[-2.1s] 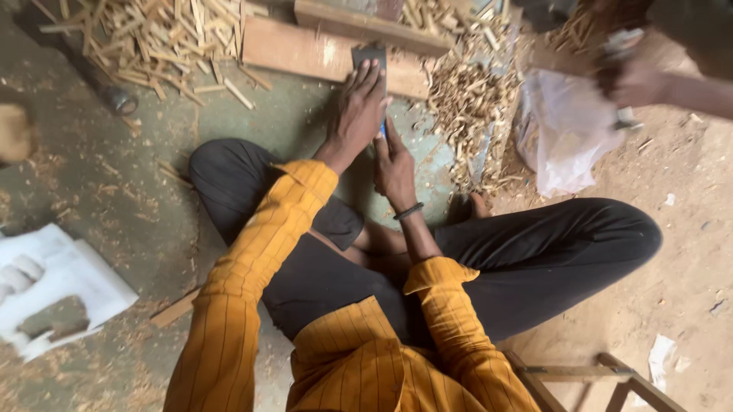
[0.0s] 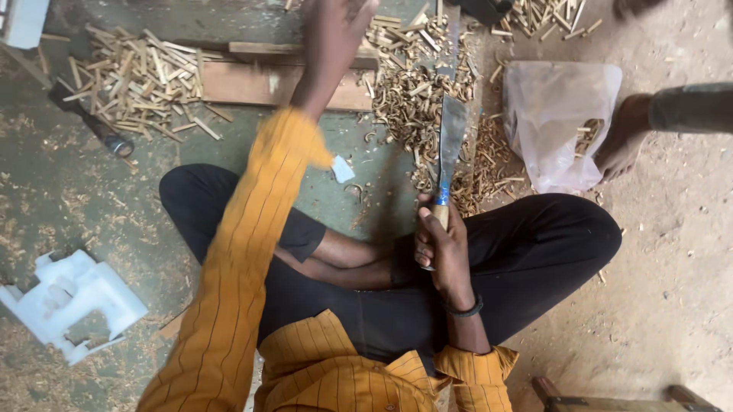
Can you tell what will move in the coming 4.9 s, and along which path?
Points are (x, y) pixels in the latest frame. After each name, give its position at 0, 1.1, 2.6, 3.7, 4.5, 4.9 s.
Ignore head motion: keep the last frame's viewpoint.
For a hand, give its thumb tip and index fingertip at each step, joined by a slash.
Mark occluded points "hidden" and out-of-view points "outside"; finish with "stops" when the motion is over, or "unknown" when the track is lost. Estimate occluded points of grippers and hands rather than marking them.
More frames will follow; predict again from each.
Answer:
metal scraper with blue collar and wooden handle: (446, 177) (362, 168) (339, 160) (359, 182) (334, 171) (324, 163)
right hand: (423, 212)/(421, 199) (356, 201)/(372, 172) (336, 188)/(350, 164) (357, 205)/(354, 192) (334, 201)/(350, 168) (323, 193)/(335, 162)

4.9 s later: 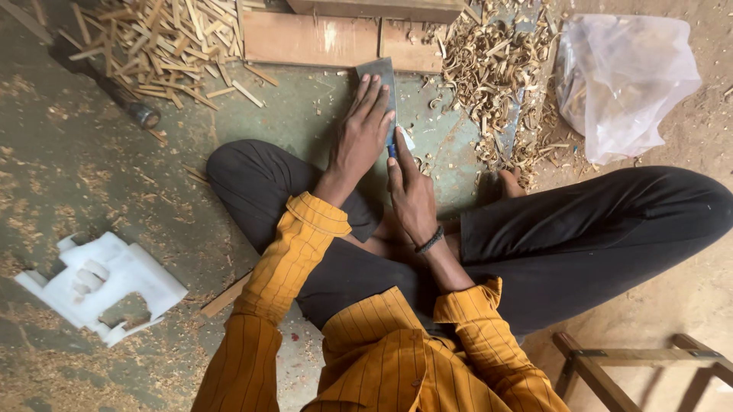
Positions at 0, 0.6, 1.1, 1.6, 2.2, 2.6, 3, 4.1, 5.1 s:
metal scraper with blue collar and wooden handle: (387, 128) (384, 127) (412, 117) (552, 154) (599, 140) (594, 140) (589, 138) (579, 123) (578, 130)
small thin wooden strip: (379, 38) (379, 38) (379, 38) (359, 43) hidden hidden hidden hidden hidden
small thin wooden strip: hidden hidden hidden hidden hidden hidden outside (335, 26) (380, 35)
left hand: (393, 115)/(384, 87) (394, 112)/(384, 86) (378, 83)/(382, 59) (353, 44)/(345, 36) outside outside outside (343, 35)/(334, 23) (389, 46)/(367, 35)
right hand: (391, 162)/(402, 127) (387, 159)/(400, 128) (420, 149)/(405, 158) (538, 198)/(510, 194) (587, 180)/(558, 157) (582, 178)/(554, 156) (577, 177)/(550, 156) (575, 163)/(543, 159) (566, 165)/(540, 151)

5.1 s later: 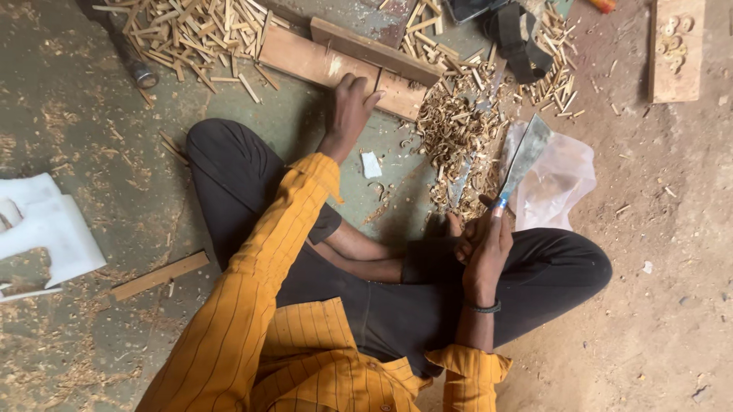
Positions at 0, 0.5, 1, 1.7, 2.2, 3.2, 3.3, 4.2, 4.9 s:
metal scraper with blue collar and wooden handle: (510, 185) (496, 181) (377, 166) (369, 158) (376, 133) (371, 131) (370, 131) (372, 130) (413, 180)
left hand: (381, 96)/(365, 82) (346, 89)/(352, 70) (367, 125)/(372, 100) (376, 145)/(374, 118) (383, 122)/(382, 96) (379, 120)/(380, 96) (381, 113)/(383, 88) (385, 106)/(390, 85) (384, 83)/(381, 75)
right hand: (498, 210)/(481, 199) (480, 207)/(471, 200) (372, 192)/(390, 170) (362, 183)/(379, 159) (370, 160)/(382, 147) (366, 153)/(379, 138) (366, 146)/(379, 131) (370, 148)/(381, 134) (412, 202)/(396, 213)

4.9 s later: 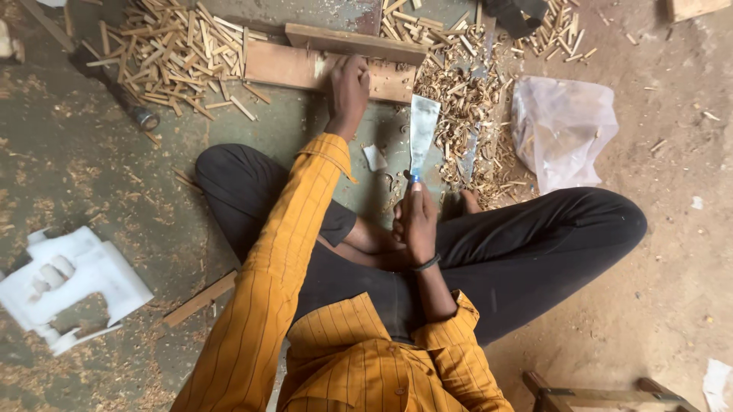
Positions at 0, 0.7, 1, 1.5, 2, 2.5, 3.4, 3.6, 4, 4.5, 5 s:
metal scraper with blue collar and wooden handle: (417, 161) (405, 157) (416, 161) (408, 162) (370, 151) (368, 139) (429, 172) (411, 170) (409, 175) (407, 182) (403, 179)
small thin wooden strip: hidden (334, 58) (344, 61) (361, 66) (365, 73) (365, 73) hidden hidden hidden hidden hidden
small thin wooden strip: hidden hidden hidden hidden hidden hidden hidden hidden hidden (413, 1) (360, 57)
left hand: (369, 68)/(364, 61) (338, 61)/(336, 66) (382, 81)/(382, 66) (365, 74)/(362, 65) (369, 130)/(362, 105) (382, 131)/(372, 100) (362, 74)/(356, 69) (262, 60)/(257, 55) (376, 26)/(373, 11) outside (347, 68)/(344, 59)
right hand: (419, 184)/(406, 198) (408, 181)/(391, 174) (417, 184)/(400, 173) (408, 183)/(392, 180) (372, 176)/(382, 150) (369, 161)/(377, 145) (426, 195)/(408, 191) (410, 195)/(395, 197) (407, 200)/(389, 197) (404, 202)/(388, 198) (398, 201)/(385, 199)

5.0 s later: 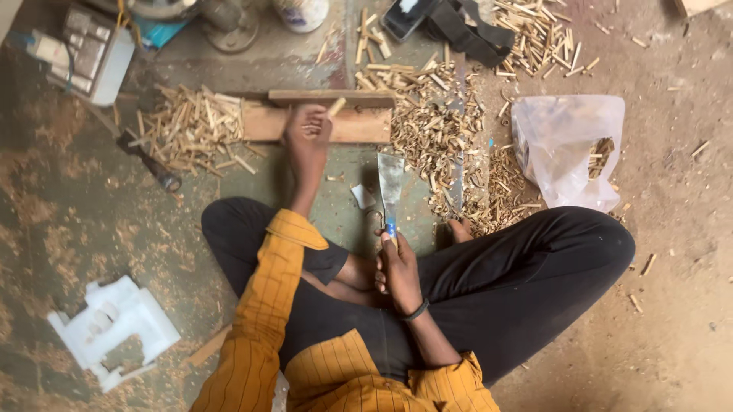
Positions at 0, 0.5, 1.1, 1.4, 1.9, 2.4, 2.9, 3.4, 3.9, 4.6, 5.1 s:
metal scraper with blue collar and wooden handle: (391, 214) (394, 209) (355, 189) (355, 191) (359, 160) (371, 194) (356, 185) (356, 159) (355, 192) (400, 202) (383, 203)
small thin wooden strip: (336, 108) (348, 115) (351, 119) (351, 119) (351, 119) (351, 119) (351, 119) (351, 119) (351, 119) (342, 125) (350, 119)
left hand: (328, 118)/(323, 112) (350, 122)/(346, 126) (361, 172)/(348, 147) (363, 175)/(353, 149) (367, 145)/(360, 117) (369, 175)/(370, 153) (362, 168)/(357, 146) (358, 139)/(358, 117) (353, 169)/(353, 152) (346, 130)/(341, 120) (355, 123)/(348, 112)
right hand: (387, 236)/(376, 235) (390, 232)/(382, 230) (353, 216)/(368, 188) (352, 214)/(365, 189) (357, 185)/(369, 163) (373, 216)/(379, 194) (355, 206)/(365, 182) (356, 175)/(365, 155) (358, 214)/(365, 192) (395, 224)/(392, 223) (379, 228)/(393, 205)

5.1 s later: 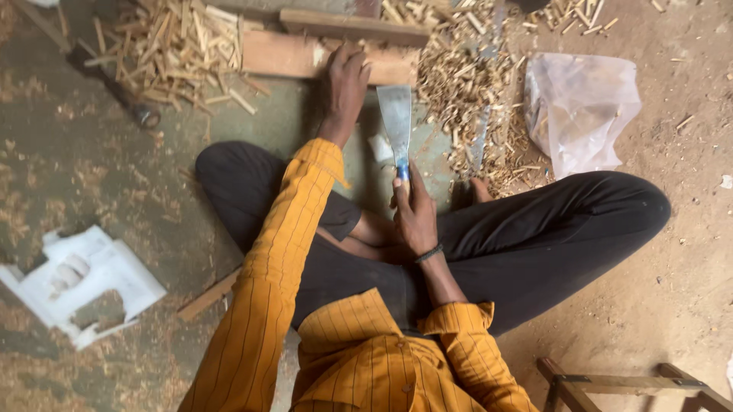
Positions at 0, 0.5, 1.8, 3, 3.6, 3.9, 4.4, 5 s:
metal scraper with blue collar and wooden handle: (401, 154) (405, 153) (384, 150) (375, 112) (370, 143) (370, 136) (372, 126) (376, 119)
left hand: (373, 61)/(367, 47) (384, 69)/(382, 40) (354, 79)/(364, 49) (384, 87)/(387, 63) (372, 118)/(374, 101) (372, 112)/(374, 94) (376, 95)/(380, 81) (376, 93)/(384, 78)
right hand: (397, 181)/(409, 158) (401, 179)/(414, 156) (384, 175)/(397, 144) (374, 135)/(388, 108) (371, 165)/(381, 136) (371, 159)/(382, 130) (370, 146)/(383, 120) (378, 144)/(380, 122)

